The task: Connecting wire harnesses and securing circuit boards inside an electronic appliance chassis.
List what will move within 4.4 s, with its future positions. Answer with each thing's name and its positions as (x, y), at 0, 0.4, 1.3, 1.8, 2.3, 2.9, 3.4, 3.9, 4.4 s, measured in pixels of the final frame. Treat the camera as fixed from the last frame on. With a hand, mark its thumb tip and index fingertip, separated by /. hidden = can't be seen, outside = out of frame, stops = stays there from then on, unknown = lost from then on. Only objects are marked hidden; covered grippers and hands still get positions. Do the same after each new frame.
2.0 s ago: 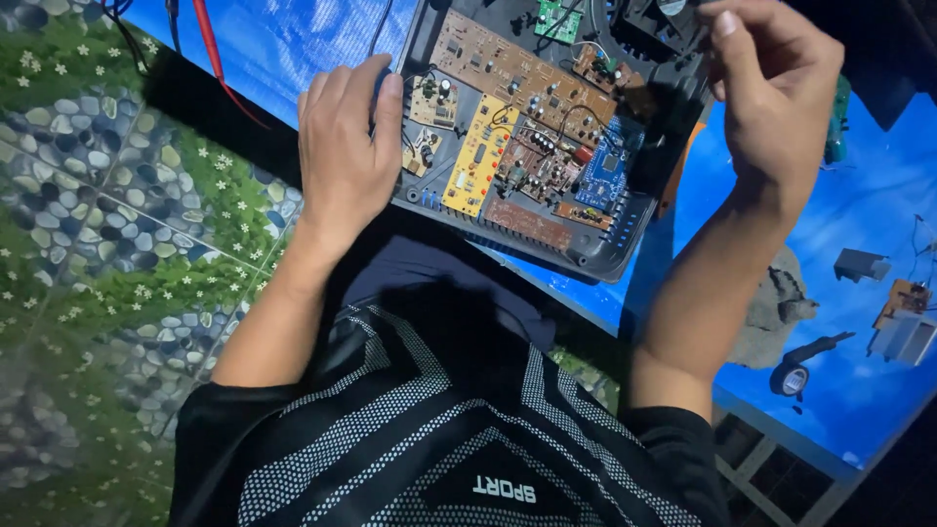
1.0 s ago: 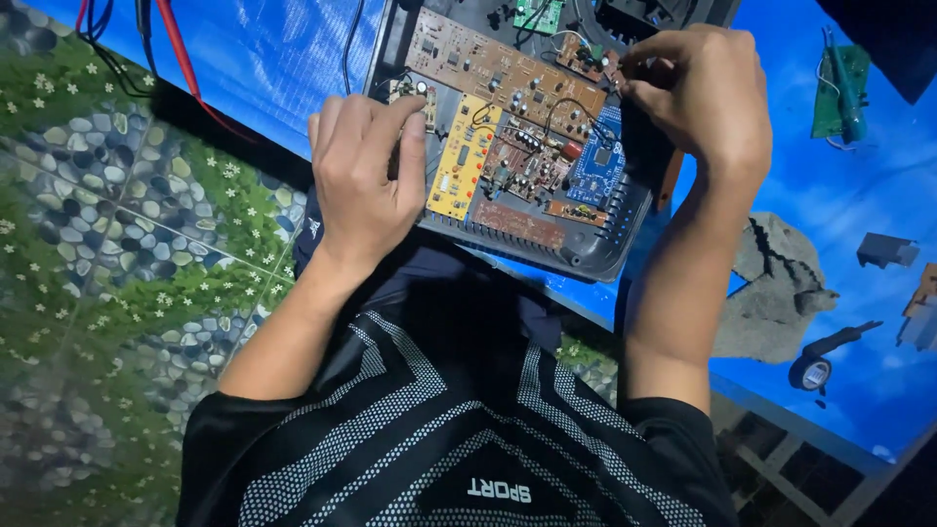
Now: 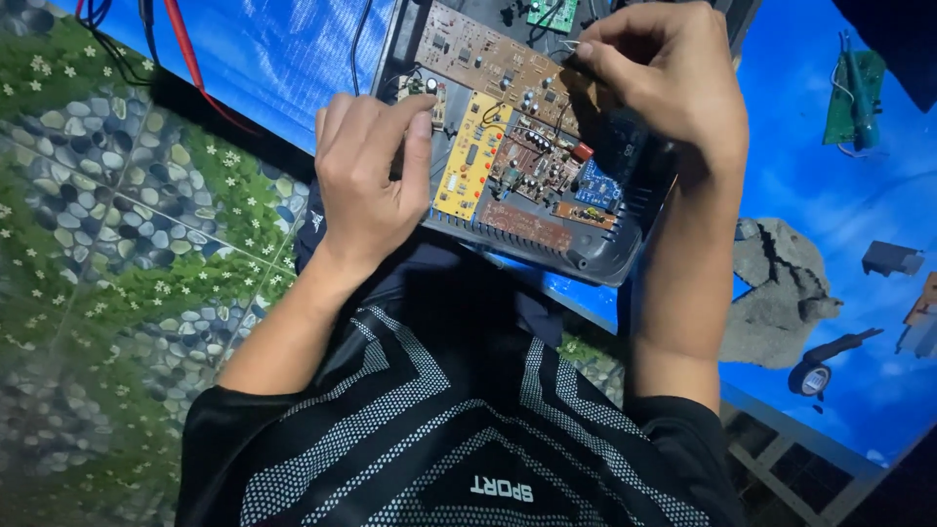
left hand: (424, 116)/(431, 102) (423, 116)/(431, 105) (417, 118)/(426, 110) (419, 117)/(428, 109) (419, 117)/(429, 109) (422, 119)/(432, 111) (421, 120)/(430, 113) (416, 128)/(427, 120) (405, 134)/(416, 123)

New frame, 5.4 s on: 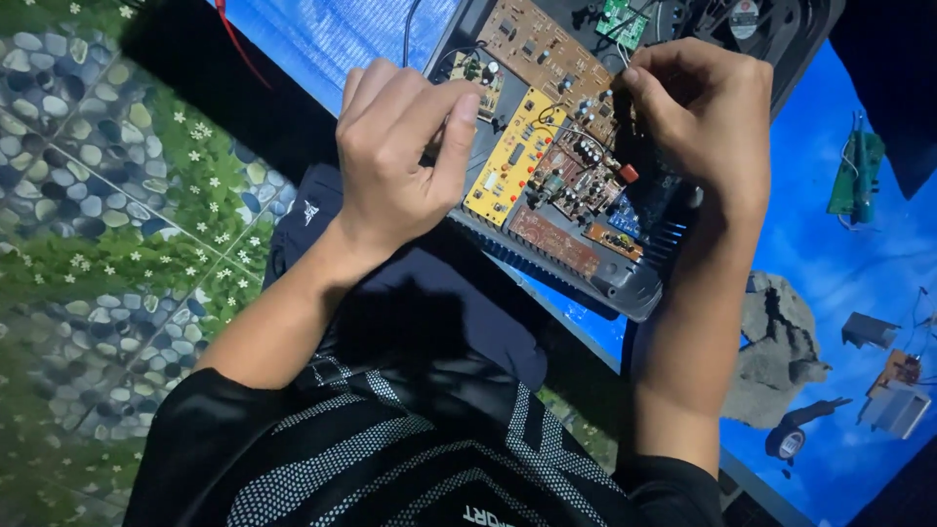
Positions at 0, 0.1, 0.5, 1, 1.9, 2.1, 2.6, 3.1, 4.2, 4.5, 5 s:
small brown circuit board with white wire: (627, 76) (627, 77) (630, 73) (631, 70) (629, 68) (633, 65) (640, 57) (649, 47) stops
left hand: (470, 97)/(476, 100) (472, 96)/(480, 96) (468, 96)/(476, 99) (472, 91)/(477, 94) (475, 90)/(479, 98) (499, 88)/(499, 83) (610, 73)/(599, 85) (616, 55)/(614, 51) (631, 46)/(622, 61) (623, 46)/(618, 64) (622, 61)/(621, 52)
right hand: (636, 76)/(637, 62) (637, 77)/(639, 63) (644, 75)/(647, 64) (643, 74)/(647, 64) (641, 71)/(643, 56) (641, 68)/(645, 53) (651, 61)/(652, 57) (647, 52)/(652, 51) (657, 51)/(659, 52) stops

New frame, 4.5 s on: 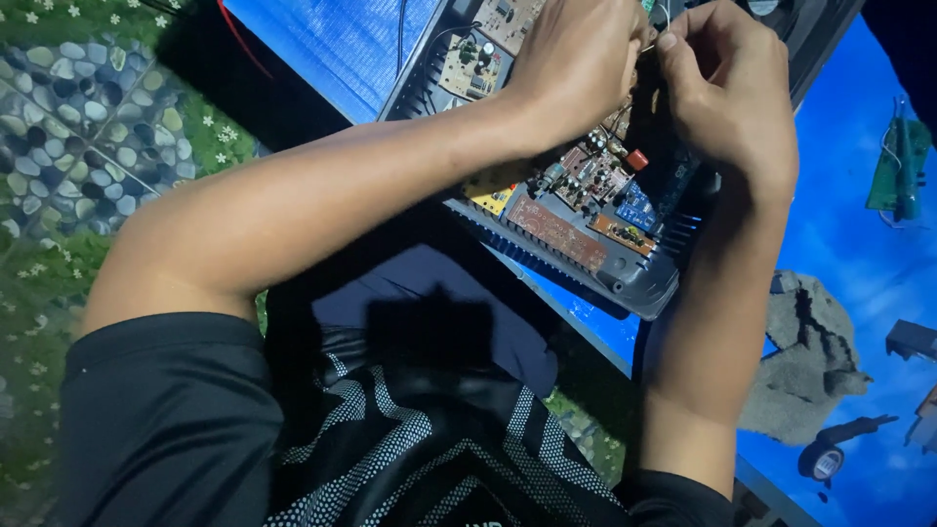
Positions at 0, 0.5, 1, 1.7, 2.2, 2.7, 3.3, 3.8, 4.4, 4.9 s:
small brown circuit board with white wire: (656, 41) (654, 39) (654, 36) (653, 34) (647, 37) (641, 49) (633, 63) (631, 68) (627, 73) (626, 75)
left hand: (629, 41)/(625, 60) (630, 58)/(628, 48) (624, 44)/(622, 41) (610, 16)/(610, 27) (574, 57)/(571, 38) (610, 124)/(584, 98) (619, 136)/(571, 96) (627, 126)/(576, 88) (627, 132)/(577, 93) (627, 135)/(572, 93)
right hand: (671, 47)/(672, 46) (670, 42)/(670, 44) (674, 41)/(672, 40) (678, 37)/(675, 37) (670, 44)/(671, 45) (663, 58)/(666, 57) (645, 70)/(649, 68) (650, 81)/(647, 70) (637, 83)/(641, 76) (636, 79)/(637, 72)

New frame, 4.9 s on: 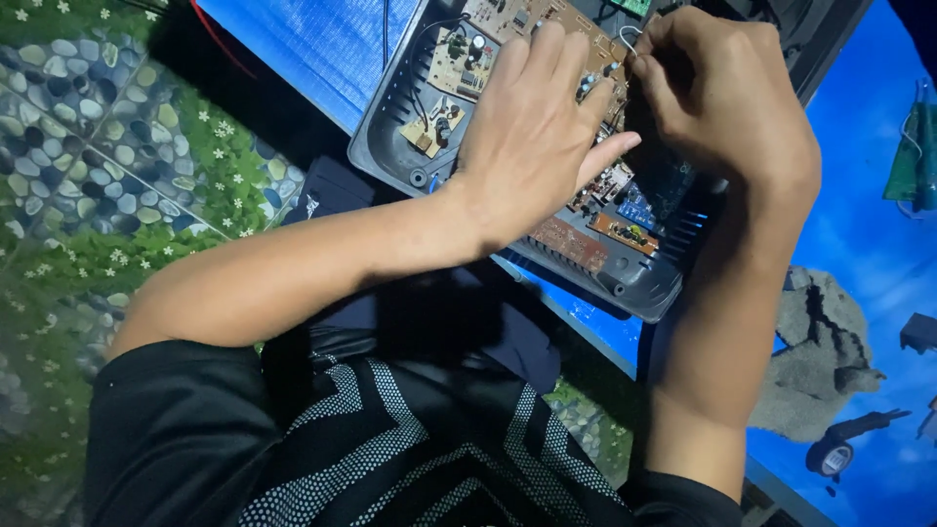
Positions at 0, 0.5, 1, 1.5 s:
small brown circuit board with white wire: (637, 56) (659, 38) stops
left hand: (636, 121)/(577, 77) (543, 67)/outside (346, 14)/outside outside
right hand: (648, 59)/(649, 51) (704, 53)/(708, 10) (790, 72)/(809, 29) (722, 111)/(734, 48)

